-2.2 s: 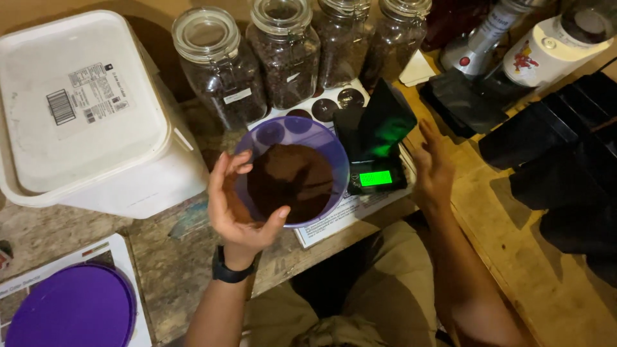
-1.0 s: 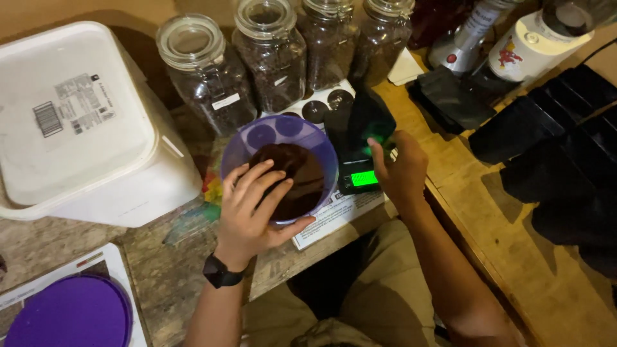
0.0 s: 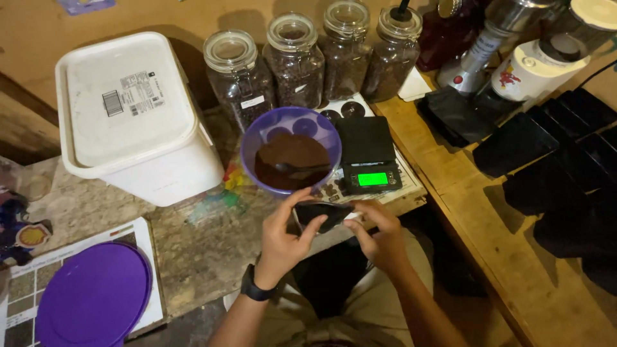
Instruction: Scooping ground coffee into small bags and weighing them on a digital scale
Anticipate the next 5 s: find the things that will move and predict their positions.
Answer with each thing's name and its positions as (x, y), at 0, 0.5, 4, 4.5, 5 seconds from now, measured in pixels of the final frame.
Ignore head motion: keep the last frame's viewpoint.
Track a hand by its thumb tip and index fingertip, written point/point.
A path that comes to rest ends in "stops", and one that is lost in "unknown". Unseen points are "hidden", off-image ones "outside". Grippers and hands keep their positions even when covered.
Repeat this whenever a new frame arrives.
black stand-up coffee pouch: (323, 216) (335, 233) (341, 248) (362, 243) (399, 257)
left hand: (324, 219)/(308, 189) (334, 228)/(334, 224) (339, 234)/(341, 238) (361, 230)/(357, 231) (393, 245)/(389, 246)
right hand: (346, 221)/(353, 212) (352, 224)/(349, 221) (418, 265)/(429, 246) (377, 234)/(376, 232) (421, 248)/(413, 247)

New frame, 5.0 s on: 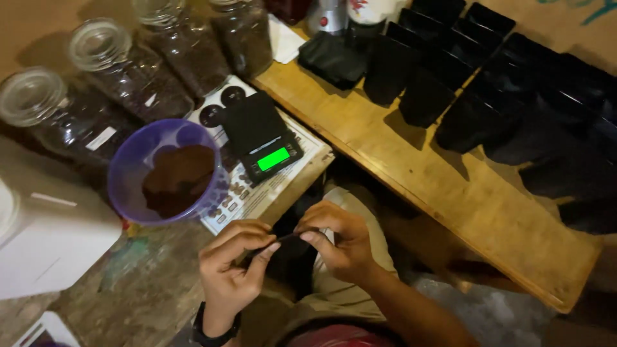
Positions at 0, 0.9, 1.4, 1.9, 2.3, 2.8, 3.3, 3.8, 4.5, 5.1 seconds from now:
black stand-up coffee pouch: (287, 249) (507, 177) (504, 167) (507, 161) (509, 157) hidden hidden hidden hidden hidden
black stand-up coffee pouch: (335, 58) (335, 58) (335, 58) (335, 58) (335, 58) (335, 58) (335, 58) (335, 58) (314, 56) (254, 209)
right hand: (303, 231)/(299, 232) (544, 180)/(541, 183) (519, 173)/(532, 180) (508, 172)/(530, 172) (508, 172)/(524, 172) (522, 196)/(541, 193) (439, 170)/(438, 154) (354, 98)/(347, 81) (350, 69)/(333, 41) (291, 157)/(274, 148)

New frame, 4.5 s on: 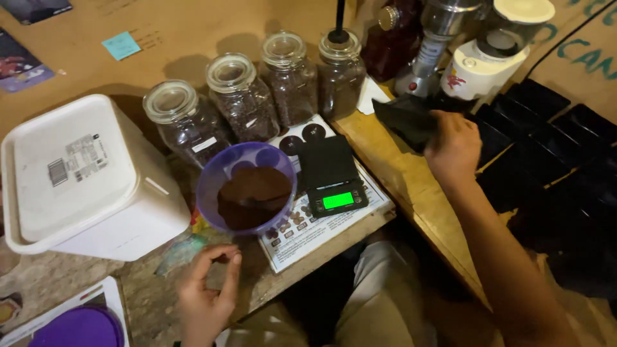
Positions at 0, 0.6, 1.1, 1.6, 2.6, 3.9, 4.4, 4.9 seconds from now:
black stand-up coffee pouch: (407, 120) (324, 251) (263, 282) (266, 289) (263, 292) (272, 279) (266, 276) (279, 270)
left hand: (233, 257)/(236, 252) (289, 269)/(285, 285) (277, 323)/(281, 319) (286, 331)/(286, 324) (284, 330)/(284, 338) (270, 304)/(269, 269) (284, 291)/(281, 282) (283, 292)/(228, 259)
right hand: (439, 141)/(431, 113) (369, 212)/(355, 199) (290, 332)/(288, 305) (295, 345)/(290, 318) (304, 334)/(294, 313) (298, 313)/(293, 295) (312, 308)/(313, 303) (310, 298)/(315, 316)

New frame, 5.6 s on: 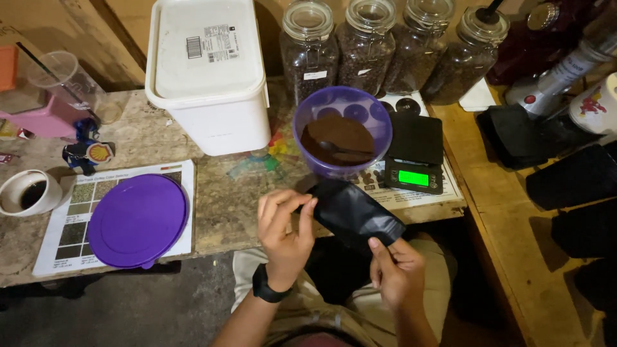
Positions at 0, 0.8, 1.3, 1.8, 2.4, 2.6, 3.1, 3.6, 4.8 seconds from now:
black stand-up coffee pouch: (355, 214) (345, 206) (329, 208) (327, 207) (306, 194) (293, 179) (268, 135) (265, 143) (279, 143)
metal spoon: (343, 150) (343, 150) (343, 150) (343, 150) (343, 150) (343, 150) (348, 149) (352, 127) (356, 160)
left hand: (312, 201)/(310, 200) (294, 203)/(290, 205) (295, 198)/(297, 187) (278, 197)/(288, 197) (322, 207)/(336, 193) (318, 196)/(319, 179) (315, 153)/(259, 97) (314, 159)/(254, 105) (322, 164)/(270, 107)
right hand: (370, 241)/(367, 257) (368, 235)/(376, 253) (341, 238)/(342, 251) (344, 232)/(346, 253) (333, 229)/(335, 231) (325, 227)/(328, 212) (356, 148)/(357, 150) (372, 135)/(370, 133) (367, 157)/(366, 159)

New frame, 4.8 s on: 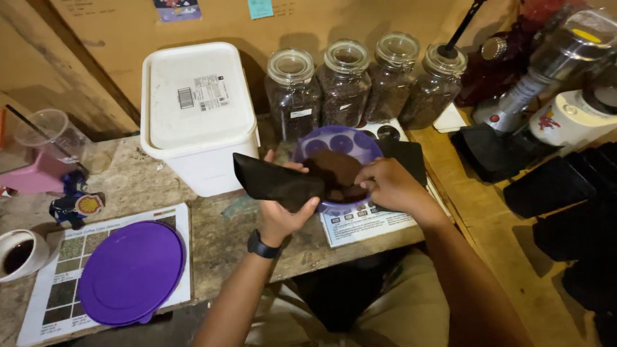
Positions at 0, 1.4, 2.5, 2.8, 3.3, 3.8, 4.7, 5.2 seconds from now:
black stand-up coffee pouch: (278, 183) (317, 156) (284, 181) (280, 176) (303, 160) (317, 156) (284, 177) (277, 177)
metal spoon: (349, 190) (367, 162) (349, 182) (352, 181) (385, 161) (361, 154) (359, 165) (353, 173)
left hand: (320, 198)/(267, 150) (336, 147)/(338, 155) (284, 171)/(298, 176) (286, 166)/(293, 170) (328, 145)/(324, 157) (333, 145)/(330, 158) (286, 165)/(294, 166) (284, 167)/(293, 168)
right hand: (359, 186)/(359, 188) (378, 176)/(365, 166) (352, 184)/(349, 186) (368, 178)/(366, 179) (408, 161)/(404, 157) (367, 164)/(356, 162) (368, 167)/(361, 166) (363, 172)/(361, 172)

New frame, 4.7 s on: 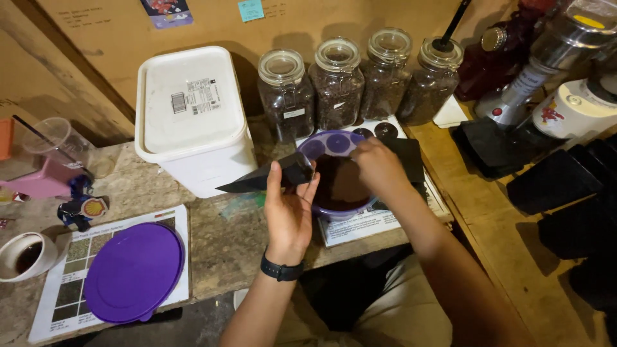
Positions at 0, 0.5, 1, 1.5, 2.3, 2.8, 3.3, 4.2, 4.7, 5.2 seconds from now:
black stand-up coffee pouch: (272, 175) (266, 176) (285, 166) (306, 156) (303, 165) (321, 162) (344, 165) (343, 175) (342, 168) (378, 163)
metal spoon: (353, 162) (345, 170) (371, 156) (357, 151) (361, 165) hidden hidden hidden hidden hidden
left hand: (273, 164)/(283, 165) (271, 166)/(282, 166) (299, 152)/(308, 160) (314, 144)/(322, 150) (302, 151)/(316, 156) (318, 147)/(346, 150) (327, 171)/(353, 183) (316, 163)/(317, 158) (319, 165)/(320, 160) (341, 224)/(319, 185)
right hand: (362, 164)/(355, 163) (354, 168)/(353, 169) (392, 154)/(391, 148) (384, 171)/(368, 156) (357, 170)/(353, 162) (362, 168)/(364, 165) (382, 155)/(383, 156) (370, 159)/(372, 159) (370, 163)/(371, 161) (416, 165)/(416, 167)

